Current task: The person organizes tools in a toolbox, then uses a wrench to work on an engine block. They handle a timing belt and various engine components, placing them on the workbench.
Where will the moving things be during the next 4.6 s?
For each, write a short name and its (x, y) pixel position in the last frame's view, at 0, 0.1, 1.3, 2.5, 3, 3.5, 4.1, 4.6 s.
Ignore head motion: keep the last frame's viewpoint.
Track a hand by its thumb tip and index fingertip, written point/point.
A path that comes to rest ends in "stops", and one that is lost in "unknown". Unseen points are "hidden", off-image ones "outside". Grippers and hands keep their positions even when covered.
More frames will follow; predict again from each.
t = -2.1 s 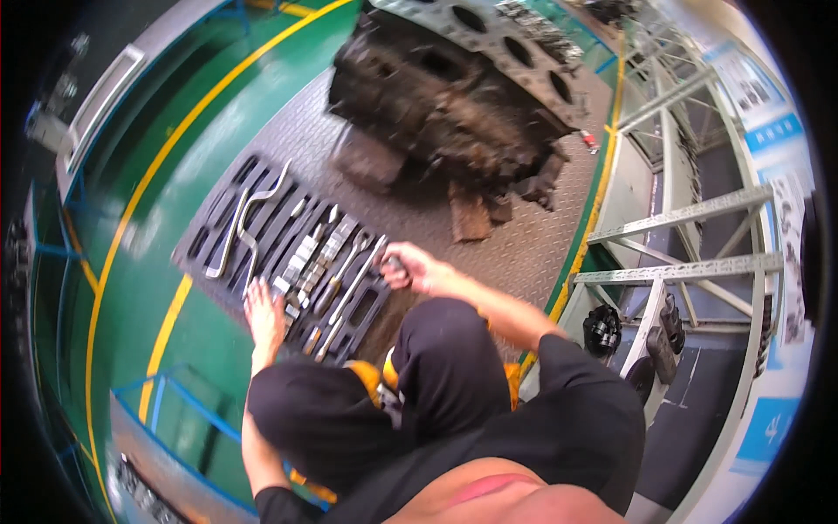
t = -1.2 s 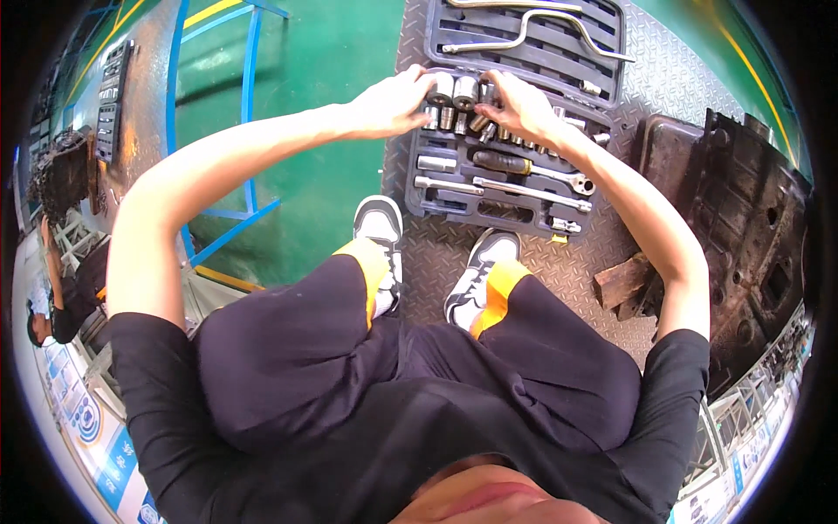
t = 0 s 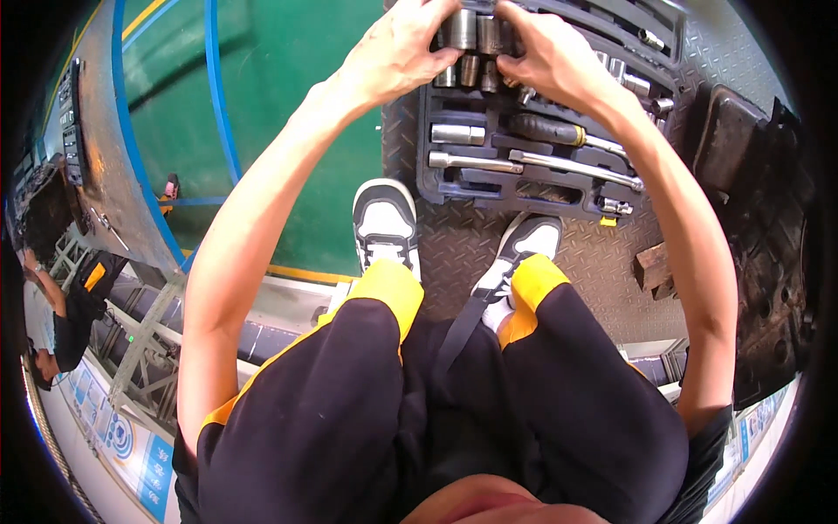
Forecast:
small steel socket: hidden hidden hidden (633, 77) (630, 84) (657, 101) (660, 94) (668, 97)
left hand: (458, 49)/(461, 7) (457, 46)/(463, 3) (522, 45)/(534, 25) (282, 139)/(304, 115) (285, 139)/(306, 116) (304, 138)/(328, 112) (295, 137)/(315, 112) (314, 148)/(333, 123)
right hand: (501, 55)/(504, 20) (500, 51)/(502, 16) (601, 47)/(607, 31) (642, 84)/(652, 83) (645, 87)/(643, 57) (666, 59)/(669, 57) (637, 95)/(651, 74) (662, 104)/(672, 78)

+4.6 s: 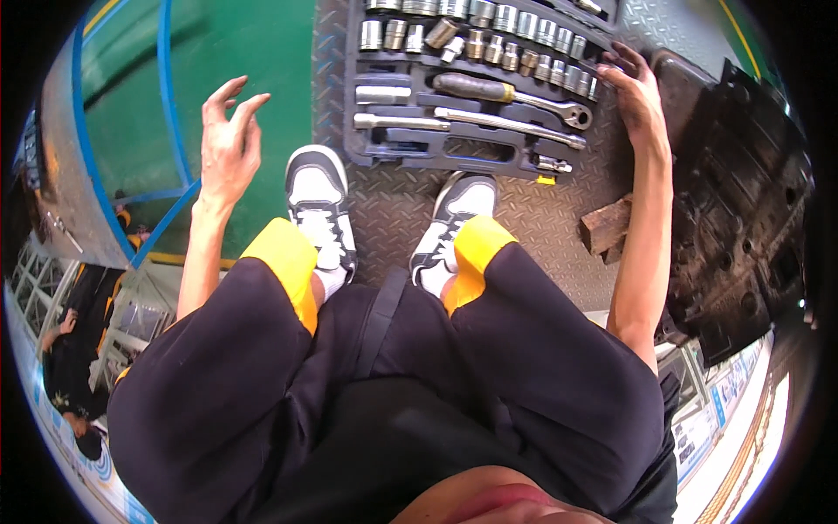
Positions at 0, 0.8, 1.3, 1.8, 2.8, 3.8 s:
small chrome socket: (589, 7) hidden hidden hidden (609, 57) (605, 61)
left hand: (248, 120)/(266, 94) (261, 127)/(284, 102) (255, 123)/(280, 99) (252, 118)/(275, 94) (355, 49)/(369, 28) (389, 51)/(393, 20)
right hand: (600, 66)/(612, 45) (585, 53)/(599, 43) (581, 1)/outside (611, 6)/(616, 11) (607, 56)/(615, 45) (436, 55)/(443, 24)

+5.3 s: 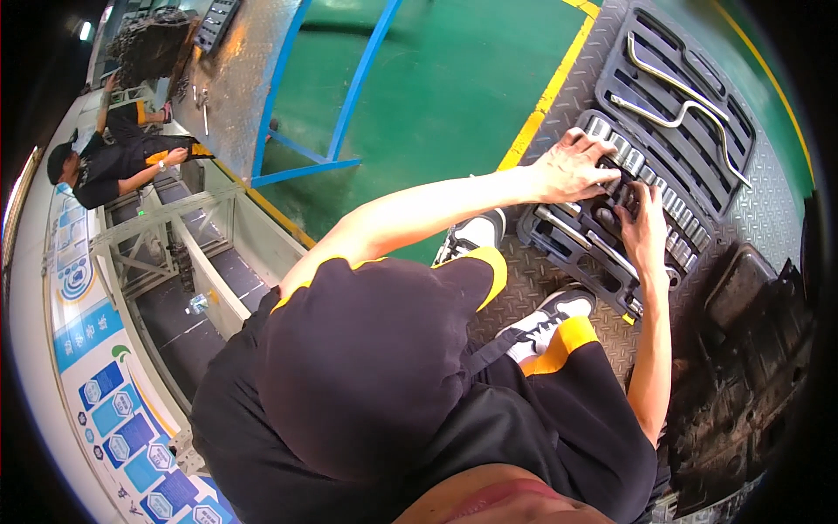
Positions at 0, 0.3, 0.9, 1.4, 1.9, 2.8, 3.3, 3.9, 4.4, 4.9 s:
left hand: (599, 192)/(619, 176) (599, 192)/(619, 176) (586, 190)/(610, 168) (580, 186)/(614, 175) unknown
right hand: (620, 206)/(633, 183) (621, 201)/(635, 183) (656, 219)/(664, 209) (643, 219)/(652, 205) (627, 212)/(639, 190) (646, 226)/(657, 206) (653, 237)/(663, 214) (659, 218)/(661, 214) (649, 208)/(660, 205) (646, 199)/(655, 205)

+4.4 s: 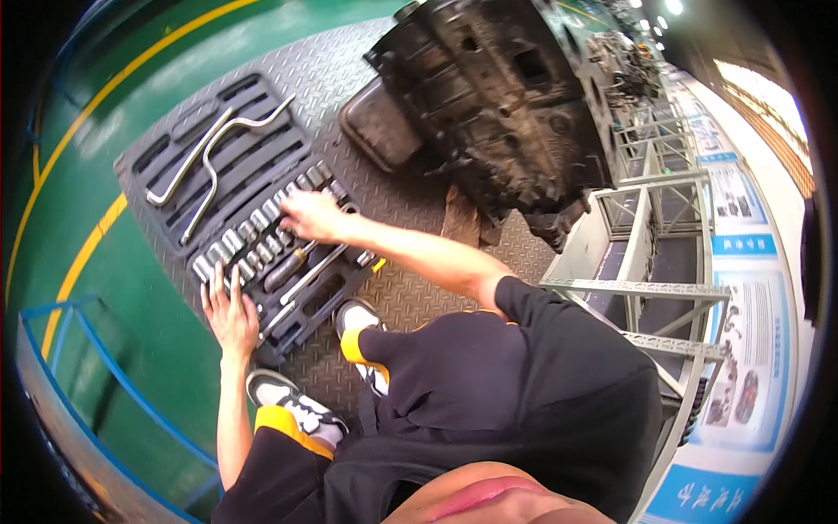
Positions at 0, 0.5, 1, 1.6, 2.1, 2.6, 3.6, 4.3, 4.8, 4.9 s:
right hand: (283, 225)/(286, 210) (276, 225)/(285, 215) (283, 230)/(283, 210) (306, 178)/(305, 170) (300, 237)/(295, 226) (289, 233)/(289, 220) (311, 243)/(311, 205) (318, 226)/(326, 188) (306, 216)/(329, 182) (300, 225)/(322, 188)

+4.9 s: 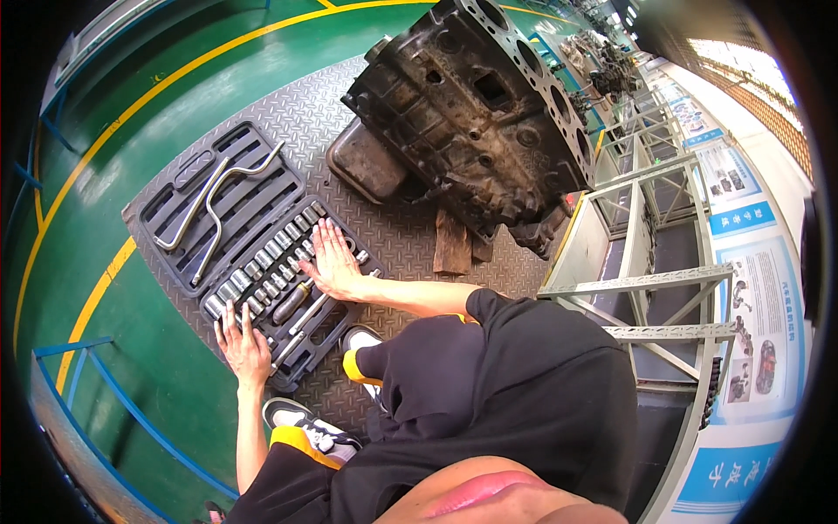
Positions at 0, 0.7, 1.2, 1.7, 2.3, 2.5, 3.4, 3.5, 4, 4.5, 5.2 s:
dark steel socket: (262, 297) (262, 297) (262, 297) (262, 297) (262, 297) (262, 297) (237, 306) (237, 305) (235, 305) (254, 304) (253, 305)
left hand: (253, 331)/(243, 304) (252, 335)/(220, 319) (262, 345)/(228, 324) (255, 331)/(226, 311) (251, 329)/(221, 313) (251, 329)/(220, 313) (246, 333)/(225, 315) (244, 333)/(226, 314) (227, 331)/(216, 313) (226, 328)/(216, 310) (251, 319)/(242, 298)
right hand: (301, 261)/(319, 225) (260, 339)/(254, 295) (260, 355)/(231, 329) (299, 304)/(280, 271) (335, 253)/(341, 215) (316, 267)/(329, 225) (260, 355)/(245, 323) (261, 350)/(248, 321) (244, 317)/(228, 299) (259, 309)/(235, 298) (271, 281)/(254, 263)

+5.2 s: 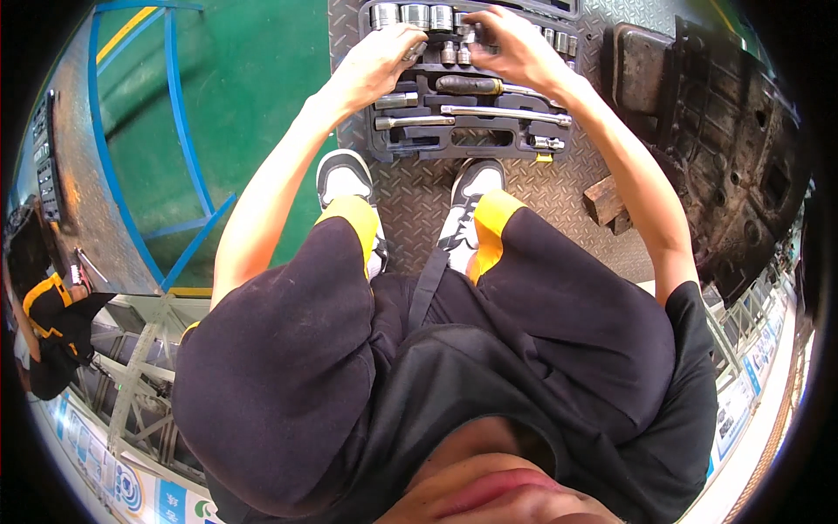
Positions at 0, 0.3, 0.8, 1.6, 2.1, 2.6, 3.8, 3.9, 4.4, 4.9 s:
dark steel socket: (415, 51) (416, 55) (413, 52) (412, 51) (414, 50) (383, 21) hidden hidden hidden hidden
left hand: (410, 60)/(424, 35) (414, 62)/(425, 36) (422, 64)/(425, 34) (414, 57)/(421, 39) (412, 51)/(415, 40) (376, 21)/(373, 17) (423, 48)/(421, 36) (431, 47)/(418, 39) (422, 52)/(418, 37) (435, 74)/(448, 50)
right hand: (472, 49)/(470, 19) (512, 50)/(509, 26) (498, 70)/(492, 42) (500, 72)/(491, 41) (500, 73)/(494, 42) (499, 72)/(490, 39) (498, 77)/(490, 47) (494, 78)/(491, 49) (485, 70)/(487, 40) (479, 71)/(496, 44)

